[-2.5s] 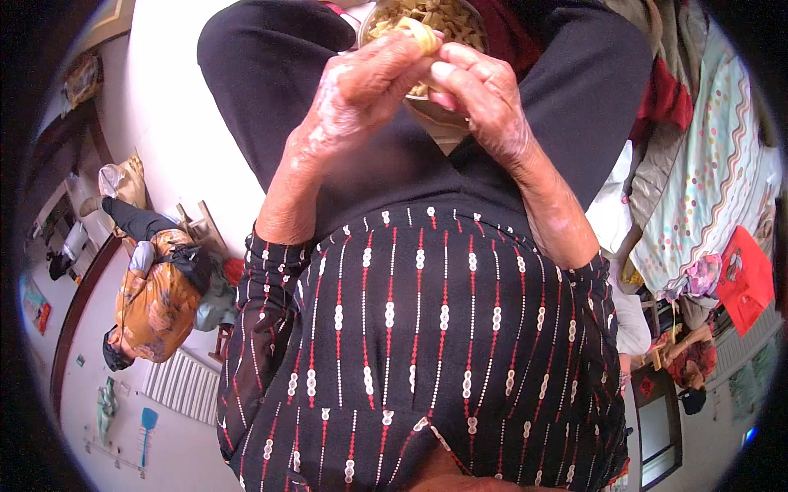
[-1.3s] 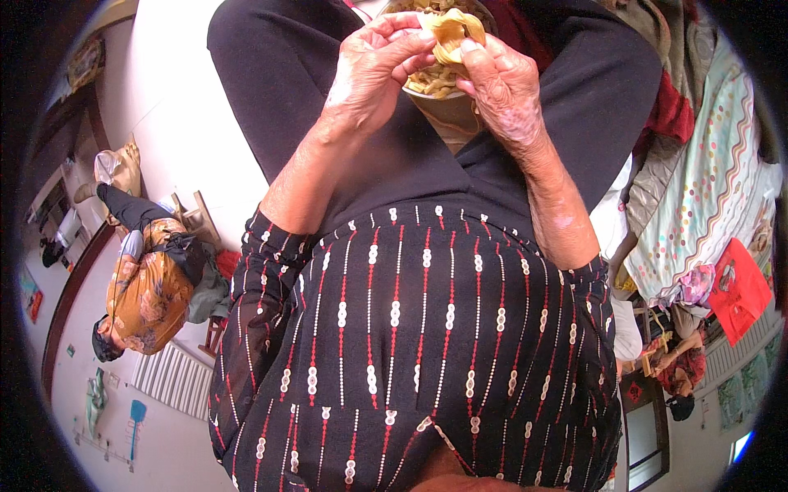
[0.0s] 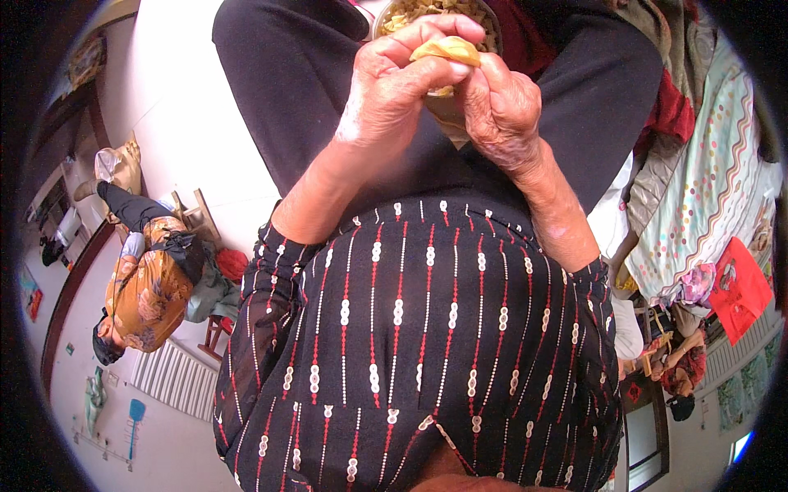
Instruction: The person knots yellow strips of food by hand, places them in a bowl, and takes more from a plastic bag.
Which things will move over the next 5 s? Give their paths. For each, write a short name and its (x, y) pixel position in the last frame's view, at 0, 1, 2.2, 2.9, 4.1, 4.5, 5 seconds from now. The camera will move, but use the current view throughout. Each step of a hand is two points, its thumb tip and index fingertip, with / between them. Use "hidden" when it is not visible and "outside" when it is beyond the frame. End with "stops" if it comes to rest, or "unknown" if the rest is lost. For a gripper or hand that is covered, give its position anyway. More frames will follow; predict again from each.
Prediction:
long yellow food strip: (447, 50) (455, 114) (457, 99) (474, 98) (468, 184) outside (530, 27)
left hand: (459, 64)/(468, 41) (442, 115)/(441, 126) (395, 99)/(417, 103) (446, 103)/(451, 75) (399, 190)/(386, 190) outside outside
right hand: (456, 75)/(451, 64) (482, 146)/(501, 104) (515, 119)/(508, 118) (518, 122)/(513, 119) (509, 187)/(507, 183) outside/(505, 12) outside

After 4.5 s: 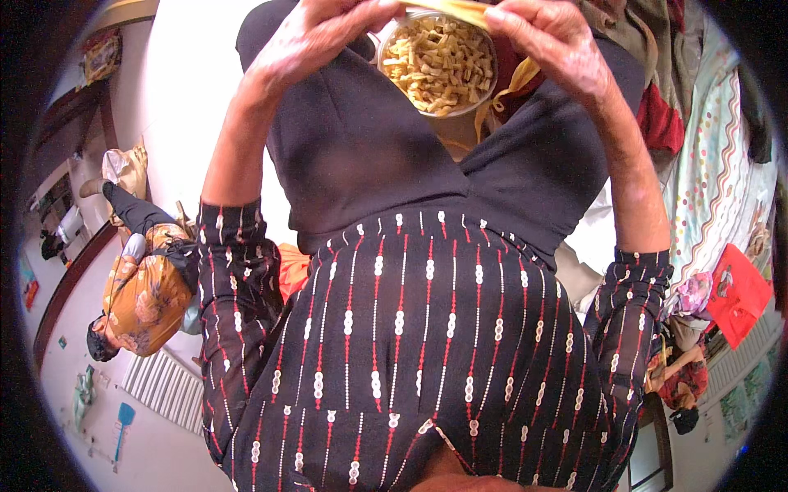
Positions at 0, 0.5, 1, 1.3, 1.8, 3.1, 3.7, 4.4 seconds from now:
long yellow food strip: (458, 10) (517, 47) (536, 62) (533, 26) (536, 48) (403, 110) (442, 104) (450, 46)
left hand: outside/(406, 9) outside outside (466, 62)/(450, 64) (450, 74)/(446, 73) (360, 128)/(340, 125) (443, 33)/(470, 10) (447, 88)/(449, 71)
right hand: (495, 18)/(492, 33) outside outside/(535, 10) (550, 37)/(543, 47) (552, 62)/(544, 67) (434, 116)/(444, 116) (438, 44)/(430, 37) (463, 54)/(447, 70)

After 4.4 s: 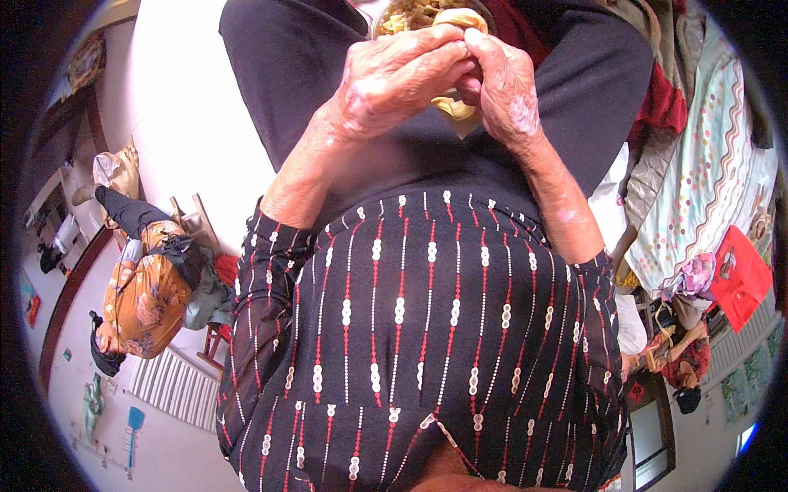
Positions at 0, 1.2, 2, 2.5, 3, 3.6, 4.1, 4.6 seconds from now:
long yellow food strip: (459, 22) (446, 47) (461, 65) (474, 85) (459, 127) (454, 110) (487, 136) (436, 9)
left hand: (456, 66)/(460, 48) (440, 63)/(449, 43) (457, 68)/(454, 54) (468, 84)/(484, 107) (440, 134)/(438, 144) (425, 144)/(429, 121) (456, 153)/(453, 141) (382, 10)/(383, 14)
right hand: (474, 31)/(455, 48) (455, 64)/(439, 68) (460, 82)/(469, 72) (479, 104)/(490, 75) (499, 141)/(500, 117) (520, 122)/(511, 119) (511, 139)/(509, 141) (491, 23)/(486, 28)

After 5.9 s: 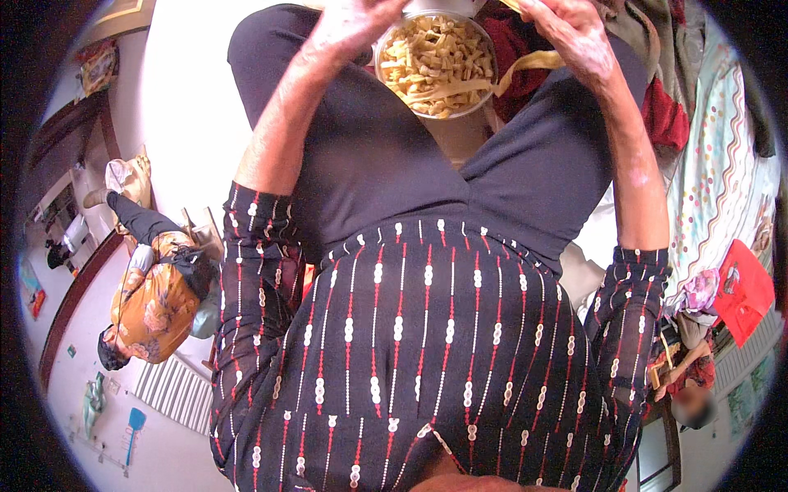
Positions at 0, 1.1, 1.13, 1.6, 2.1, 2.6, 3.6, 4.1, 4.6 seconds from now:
long yellow food strip: (529, 61) (465, 144) (464, 143) (387, 168) (406, 186) (397, 78) (471, 76) (469, 73) (463, 71)
left hand: outside (445, 158)/(456, 134) (443, 166)/(453, 144) (349, 160)/(353, 148) (381, 199)/(363, 196) (349, 59)/(388, 60) (449, 93)/(446, 72) (436, 76)/(434, 59) (452, 88)/(458, 82)
right hand: (531, 6)/(530, 19) (461, 169)/(463, 171) (460, 171)/(462, 173) (418, 183)/(432, 180) (426, 194)/(432, 188) (415, 108)/(411, 111) (478, 76)/(464, 84) (473, 79)/(459, 79) (463, 93)/(452, 88)

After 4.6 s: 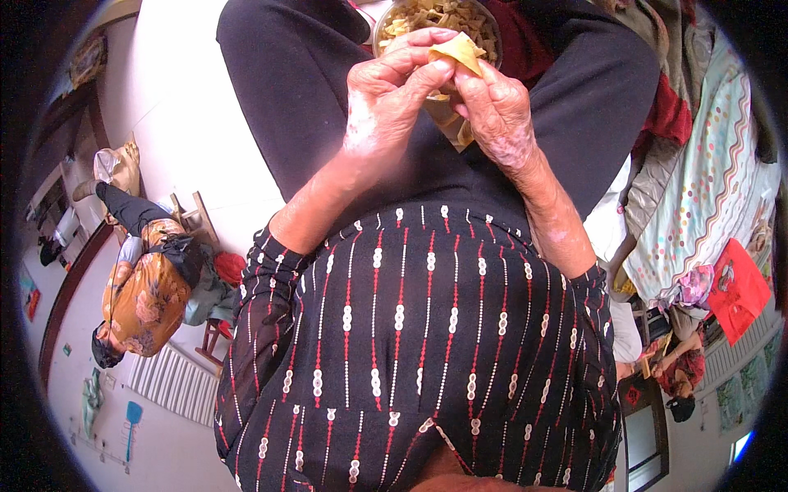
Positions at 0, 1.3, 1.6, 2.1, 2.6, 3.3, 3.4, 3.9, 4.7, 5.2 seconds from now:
long yellow food strip: (459, 52) (466, 101) (455, 127) (454, 114) (488, 120) outside (527, 56) (527, 32) (558, 19) (525, 48)
left hand: (448, 69)/(454, 63) (453, 112)/(463, 130) (431, 134)/(427, 155) (413, 137)/(412, 140) (467, 138)/(471, 116) outside outside outside (461, 41)/(447, 40) (437, 37)/(442, 23)
right hand: (459, 75)/(446, 69) (474, 129)/(485, 105) (507, 143)/(500, 125) (510, 128)/(508, 131) (504, 127)/(506, 133) outside/(497, 6) outside outside (572, 34)/(561, 44) (539, 65)/(530, 66)

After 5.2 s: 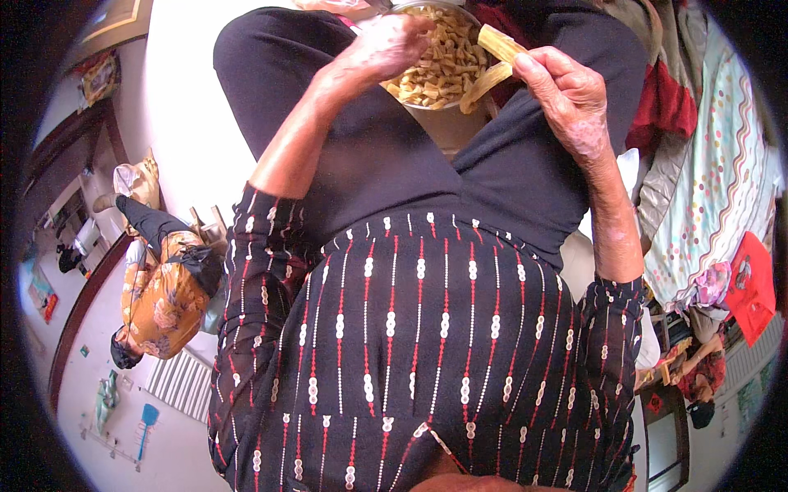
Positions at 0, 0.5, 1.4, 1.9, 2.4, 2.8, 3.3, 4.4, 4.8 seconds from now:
long yellow food strip: (502, 48) (450, 106) (420, 100) (375, 83) (411, 6) (446, 31) (445, 40) (431, 64) (438, 74)
left hand: (427, 48)/(432, 34) (426, 107)/(433, 93) (409, 114)/(417, 85) (322, 82)/(315, 113) (412, 28)/outside (450, 70)/(453, 56) (410, 58)/(406, 44) (404, 75)/(436, 64) (426, 72)/(436, 68)
right hand: (517, 63)/(510, 66) (458, 113)/(468, 114) (429, 100)/(440, 109) (416, 88)/(433, 101) (412, 52)/(417, 32) (451, 48)/(440, 62) (449, 50)/(446, 53) (436, 75)/(424, 64) (443, 85)/(453, 77)

